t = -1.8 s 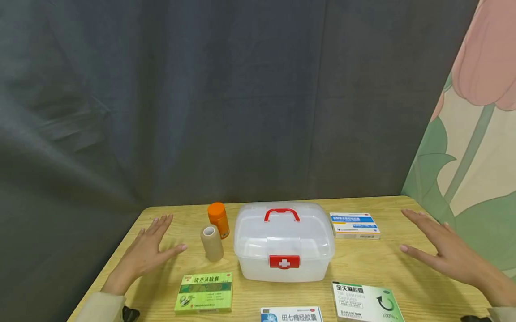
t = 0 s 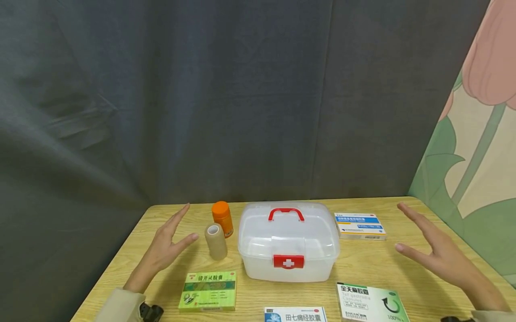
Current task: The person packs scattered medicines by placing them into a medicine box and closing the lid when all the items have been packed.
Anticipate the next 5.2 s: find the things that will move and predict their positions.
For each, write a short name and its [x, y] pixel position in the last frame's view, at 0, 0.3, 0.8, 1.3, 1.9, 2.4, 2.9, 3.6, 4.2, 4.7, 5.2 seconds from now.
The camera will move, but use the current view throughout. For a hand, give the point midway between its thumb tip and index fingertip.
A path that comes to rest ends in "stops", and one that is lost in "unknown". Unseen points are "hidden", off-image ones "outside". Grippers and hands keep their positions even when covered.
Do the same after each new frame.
left hand: [198, 220] [202, 219] [209, 220] [215, 223] [223, 224] [225, 225] [227, 225] [231, 226] [235, 224] [239, 225] [244, 229]
right hand: [405, 225] [402, 224] [392, 226] [384, 227] [378, 228] [370, 228] [365, 228] [363, 228] [359, 227] [357, 228] [353, 231]

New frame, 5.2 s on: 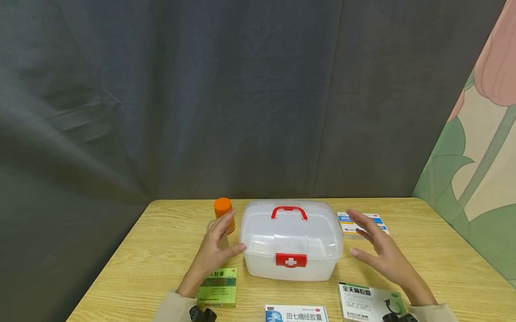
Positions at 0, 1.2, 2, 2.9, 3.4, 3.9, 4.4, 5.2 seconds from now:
clear medicine box lid with red handle: [291, 227] [291, 227] [291, 227] [290, 226] [291, 226] [291, 225] [291, 222] [291, 216]
left hand: [246, 227] [255, 230] [256, 230] [257, 229] [257, 228] [257, 228] [257, 223] [257, 217]
right hand: [357, 231] [346, 235] [341, 236] [340, 236] [340, 234] [340, 234] [341, 229] [342, 226]

